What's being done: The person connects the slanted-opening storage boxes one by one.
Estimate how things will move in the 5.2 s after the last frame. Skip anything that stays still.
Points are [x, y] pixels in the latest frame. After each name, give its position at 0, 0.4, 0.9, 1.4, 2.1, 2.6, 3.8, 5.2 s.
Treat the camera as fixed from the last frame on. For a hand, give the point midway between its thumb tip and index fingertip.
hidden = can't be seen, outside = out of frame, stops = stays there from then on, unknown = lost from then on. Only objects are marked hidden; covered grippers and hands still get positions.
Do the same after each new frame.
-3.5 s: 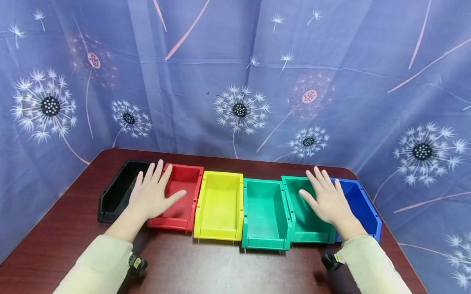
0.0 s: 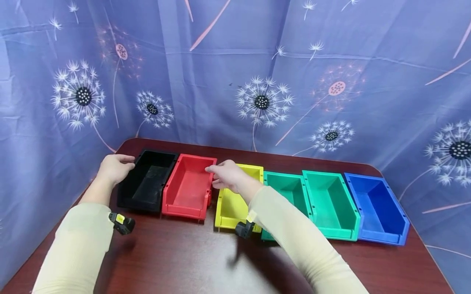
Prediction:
black storage bin: [148, 180] [148, 179] [144, 180] [139, 180] [137, 178] [136, 177] [132, 181] [132, 181]
red storage bin: [190, 186] [190, 185] [192, 178] [192, 174] [192, 172] [193, 173] [196, 170] [194, 170]
right hand: [210, 170] [209, 178] [212, 173] [216, 168] [216, 167] [216, 166] [217, 163] [205, 155]

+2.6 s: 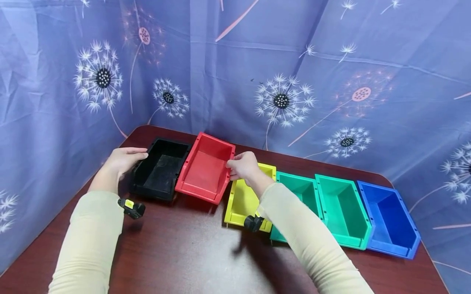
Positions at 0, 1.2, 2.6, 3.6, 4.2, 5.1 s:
right hand: [231, 162] [232, 159] [221, 150] [195, 149] [192, 148] [192, 157]

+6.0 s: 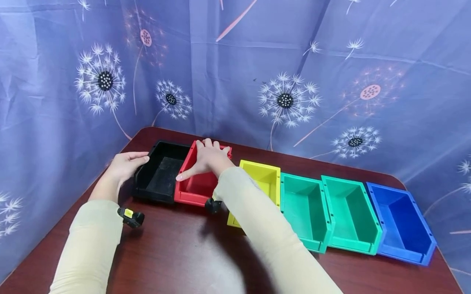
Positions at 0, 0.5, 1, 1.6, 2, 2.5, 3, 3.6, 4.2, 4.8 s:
yellow storage bin: [257, 191] [257, 191] [257, 191] [257, 191] [257, 191] [257, 191] [257, 191] [257, 191] [250, 200] [247, 200]
right hand: [191, 160] [191, 162] [192, 165] [194, 160] [214, 160] [245, 156] [280, 163] [283, 173] [272, 178] [265, 190]

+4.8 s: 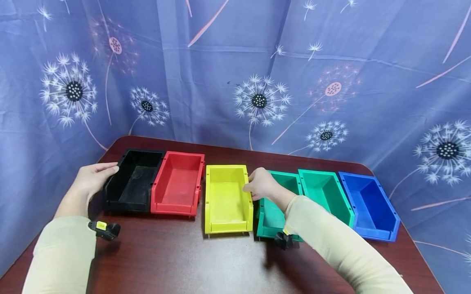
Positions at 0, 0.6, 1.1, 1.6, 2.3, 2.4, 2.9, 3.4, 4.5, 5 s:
black storage bin: [135, 180] [135, 180] [138, 180] [140, 180] [142, 180] stops
yellow storage bin: [229, 198] [229, 180] [229, 179] [231, 178] [231, 176] stops
right hand: [246, 188] [250, 172] [252, 170] [253, 170] [254, 166] [254, 166] [248, 165] [252, 159] [240, 153] [224, 157]

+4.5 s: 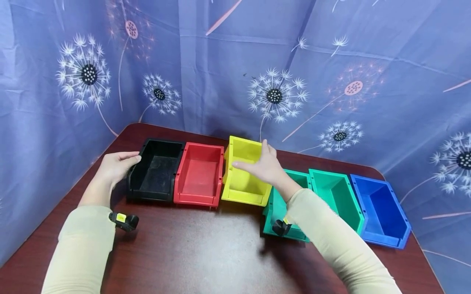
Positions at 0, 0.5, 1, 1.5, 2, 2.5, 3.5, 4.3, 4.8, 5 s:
yellow storage bin: [247, 171] [246, 170] [246, 172] [245, 173] [243, 176] [243, 178] [243, 179] [242, 184] stops
right hand: [252, 149] [236, 152] [232, 154] [230, 156] [229, 158] [229, 161] [226, 166] [224, 171] [226, 167] [226, 167]

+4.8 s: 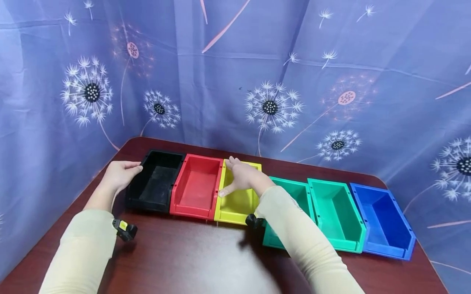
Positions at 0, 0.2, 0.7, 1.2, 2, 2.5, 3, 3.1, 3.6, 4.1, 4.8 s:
green storage bin: [290, 212] [290, 212] [290, 212] [290, 212] [290, 212] [290, 212] [286, 213] [286, 213] [292, 204] [294, 195] [292, 192]
right hand: [224, 177] [224, 177] [252, 170] [295, 172] [311, 178] [314, 188] [306, 201] [306, 201] [313, 192] [318, 184] [315, 181]

